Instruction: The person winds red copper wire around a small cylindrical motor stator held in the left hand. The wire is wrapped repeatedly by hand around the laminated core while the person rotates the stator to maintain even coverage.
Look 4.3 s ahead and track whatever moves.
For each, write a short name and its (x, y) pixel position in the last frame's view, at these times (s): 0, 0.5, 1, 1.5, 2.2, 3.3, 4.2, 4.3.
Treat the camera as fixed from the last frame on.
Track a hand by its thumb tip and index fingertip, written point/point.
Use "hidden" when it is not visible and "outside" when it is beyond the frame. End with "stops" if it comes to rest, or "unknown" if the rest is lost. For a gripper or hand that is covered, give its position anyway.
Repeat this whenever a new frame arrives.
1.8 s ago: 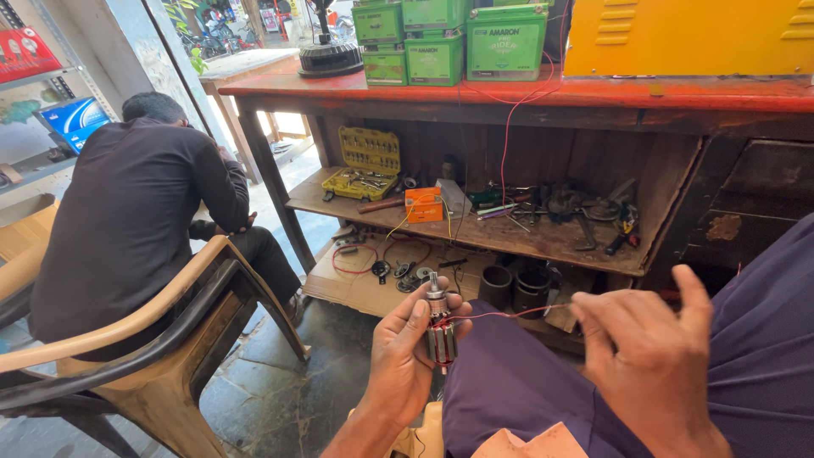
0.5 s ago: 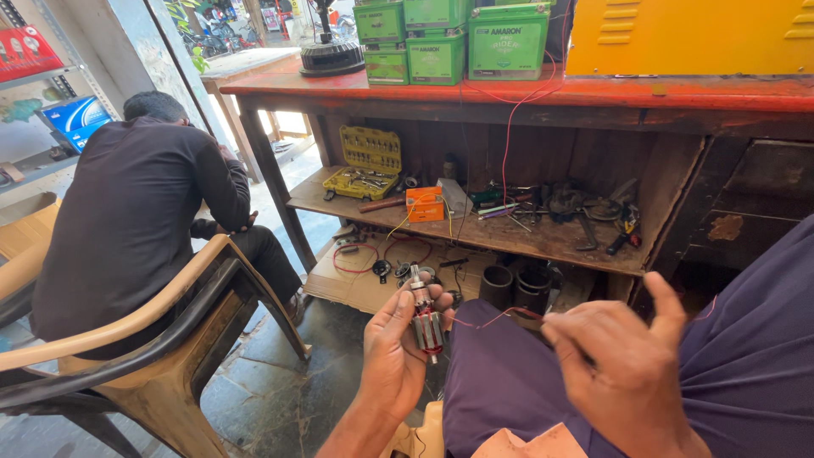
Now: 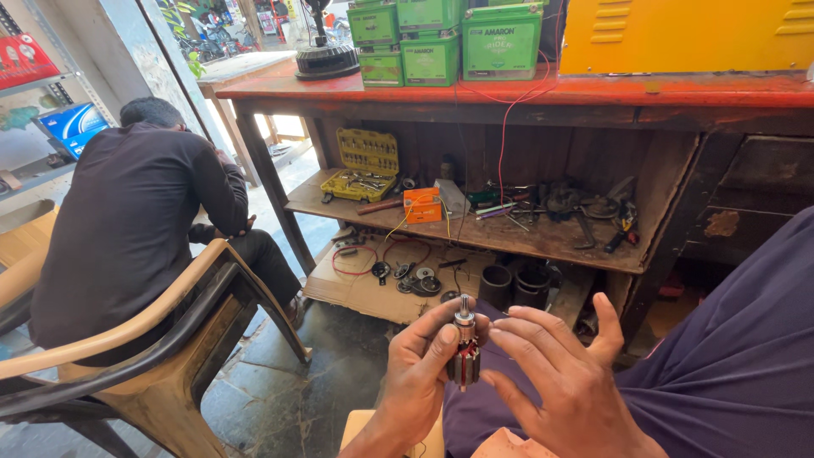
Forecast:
small cylindrical motor armature: (464, 347) (468, 347) (421, 322) (459, 342) (434, 328) (480, 359) (475, 355) (472, 353)
red copper wire: (485, 336) (492, 343) (488, 326) (478, 336) (509, 332) (494, 354) stops
left hand: (450, 328)/(466, 302) (459, 332)/(469, 304) (398, 296)/(419, 284) (446, 323)/(457, 298) (412, 300)/(431, 284) (472, 345)/(486, 320) (466, 336)/(481, 313) (460, 331)/(478, 309)
right hand: (488, 370)/(495, 332) (508, 353)/(508, 347) (531, 348)/(532, 343) (487, 382)/(490, 330) (549, 333)/(546, 324) (503, 368)/(508, 349) (510, 353)/(515, 341) (510, 352)/(516, 341)

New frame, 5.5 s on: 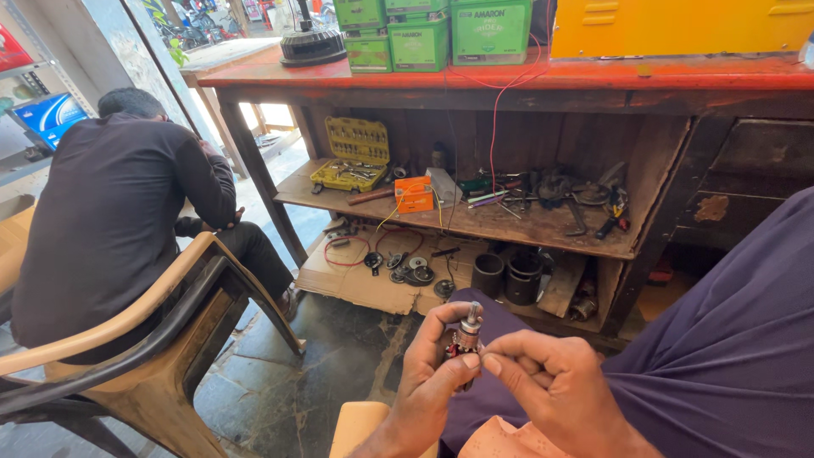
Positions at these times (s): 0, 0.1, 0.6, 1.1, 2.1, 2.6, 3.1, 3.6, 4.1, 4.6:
left hand: (472, 359)/(473, 312) (464, 356)/(472, 312) (449, 365)/(464, 317) (456, 366)/(462, 315) (449, 350)/(475, 314) (466, 367)/(488, 329) (455, 356)/(483, 325) (457, 359)/(470, 317) (454, 355)/(468, 316) (459, 362)/(471, 319)
right hand: (492, 365)/(489, 357) (489, 369)/(481, 356) (491, 388)/(485, 361) (494, 380)/(482, 358) (495, 365)/(495, 343) (500, 348)/(498, 343) (496, 357)/(495, 335) (504, 348)/(502, 342) (485, 367)/(490, 349) (489, 353)/(492, 344)

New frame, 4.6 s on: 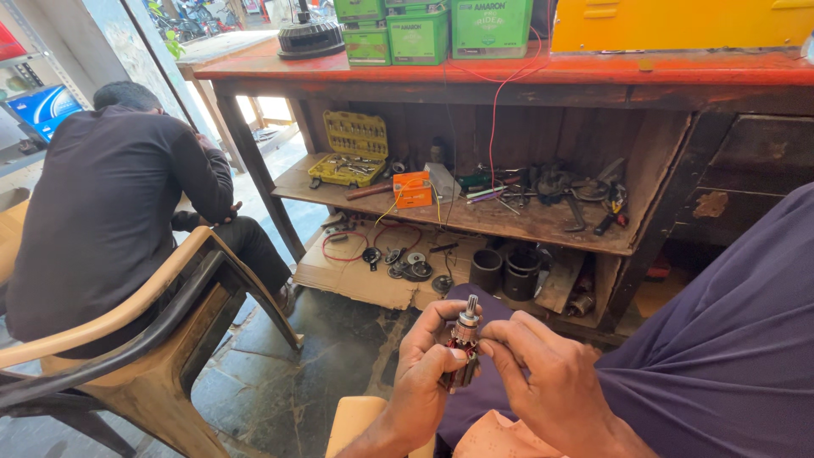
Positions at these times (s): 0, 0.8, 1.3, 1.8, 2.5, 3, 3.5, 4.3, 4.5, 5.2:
red copper wire: (478, 341) (489, 346) (478, 346) (474, 349) (465, 357) (462, 358) (468, 350) (479, 347) stops
left hand: (457, 355)/(469, 312) (466, 365)/(477, 324) (459, 359)/(468, 323) (460, 357)/(467, 326) (451, 352)/(456, 317) (445, 359)/(453, 325) (449, 359)/(456, 322) (458, 363)/(465, 324) (462, 370)/(469, 329) (455, 364)/(464, 328)
right hand: (486, 346)/(490, 337) (493, 347)/(487, 344) (486, 343)/(477, 349) (485, 347)/(475, 354) (475, 372)/(469, 355) (483, 379)/(469, 355) (479, 361)/(476, 340) (490, 355)/(491, 342) (495, 358)/(490, 343) (498, 353)/(483, 349)

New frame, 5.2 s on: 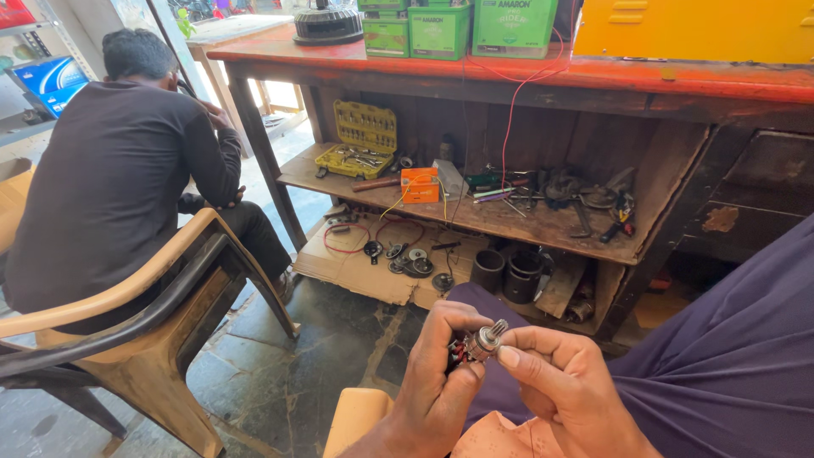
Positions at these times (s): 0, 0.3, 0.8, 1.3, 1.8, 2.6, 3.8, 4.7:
small cylindrical motor armature: (476, 346) (467, 342) (462, 350) (459, 348) (442, 397) (443, 356) (446, 336) (466, 376)
red copper wire: (496, 352) (478, 360) (475, 358) (473, 356) (458, 382) (462, 357) (463, 371) (472, 367)
left hand: (469, 365)/(480, 330) (463, 362)/(471, 322) (461, 332)/(474, 329) (440, 315)/(469, 321) (416, 307)/(467, 333) (410, 297)/(441, 326) (431, 296)/(452, 294) (480, 326)/(491, 352)
right hand: (511, 357)/(494, 352) (489, 376)/(486, 362) (495, 382)/(481, 358) (497, 388)/(485, 361) (480, 387)/(473, 372) (479, 374)/(469, 352) (475, 395)/(471, 376) (479, 371)/(479, 355)

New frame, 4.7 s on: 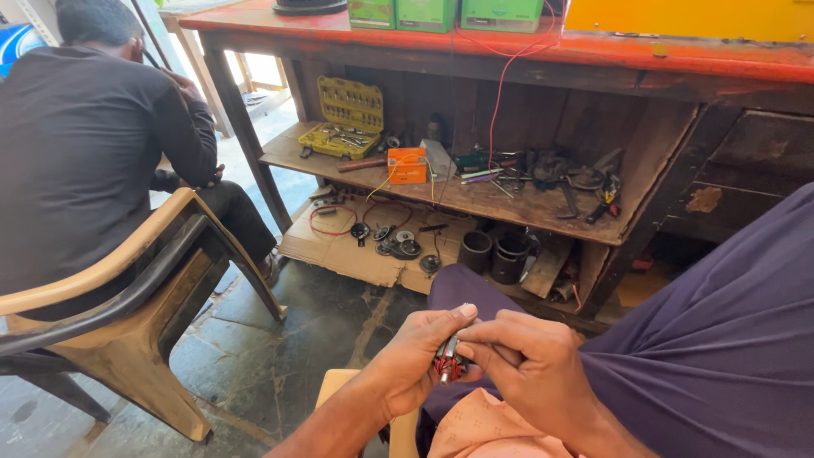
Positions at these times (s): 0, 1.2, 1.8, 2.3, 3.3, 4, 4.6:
small cylindrical motor armature: (450, 356) (449, 341) (463, 327) (474, 332) (475, 324) stops
red copper wire: (457, 347) (454, 346) (467, 343) (474, 335) (483, 328) (489, 324) (494, 319)
left hand: (465, 306)/(476, 332) (433, 282)/(469, 316) (469, 313)/(465, 267) (466, 368)/(489, 286) (489, 373)/(490, 288) (457, 332)/(477, 281) (459, 337)/(480, 286)
right hand: (464, 352)/(464, 335) (462, 355)/(462, 338) (474, 346)/(473, 335) (482, 340)/(479, 331) (493, 329)/(503, 322) (505, 334)/(505, 321) (505, 330)/(508, 318)

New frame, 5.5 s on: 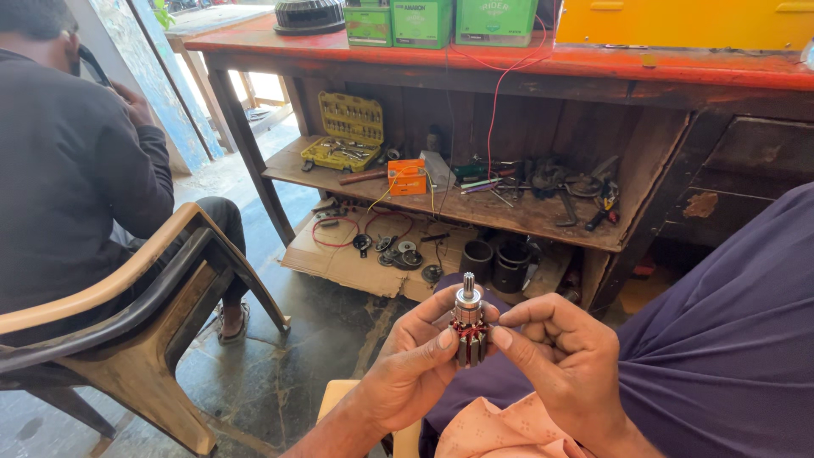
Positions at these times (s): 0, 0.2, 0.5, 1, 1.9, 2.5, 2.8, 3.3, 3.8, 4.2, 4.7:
red copper wire: (491, 324) (490, 325) (490, 325) (490, 325) (484, 314) (484, 309) (479, 319) (468, 327) (466, 329) (480, 314) (486, 310)
left hand: (449, 331)/(473, 288) (449, 330)/(473, 287) (448, 328)/(472, 288) (448, 326)/(472, 289) (444, 306)/(470, 280) (440, 300)/(467, 292) (438, 300)/(467, 293) (442, 300)/(458, 299) (445, 302)/(456, 301) (437, 296)/(461, 293) (443, 301)/(473, 282)
right hand: (501, 336)/(504, 323) (501, 337)/(504, 323) (502, 336)/(504, 323) (501, 338)/(504, 323) (497, 323)/(493, 313) (498, 320)/(493, 305) (497, 323)/(485, 313) (495, 331)/(470, 310) (493, 337)/(462, 314) (495, 326)/(485, 298) (503, 318)/(496, 303)

